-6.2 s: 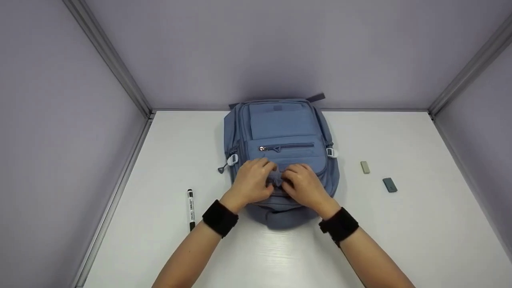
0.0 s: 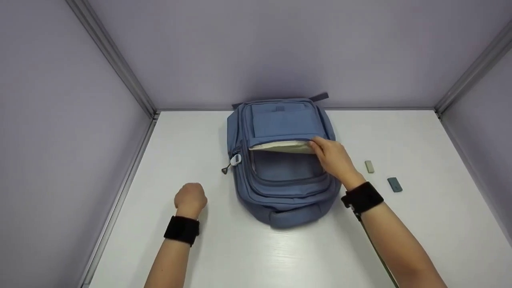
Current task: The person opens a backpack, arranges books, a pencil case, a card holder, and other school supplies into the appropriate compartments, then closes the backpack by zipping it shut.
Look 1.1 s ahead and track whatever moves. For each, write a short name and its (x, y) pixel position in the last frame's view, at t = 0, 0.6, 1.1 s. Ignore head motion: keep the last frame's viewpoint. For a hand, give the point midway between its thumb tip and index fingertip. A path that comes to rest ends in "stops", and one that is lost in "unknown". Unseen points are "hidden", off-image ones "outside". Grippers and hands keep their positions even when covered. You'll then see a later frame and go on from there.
left hand: (199, 195) (205, 193) (223, 170)

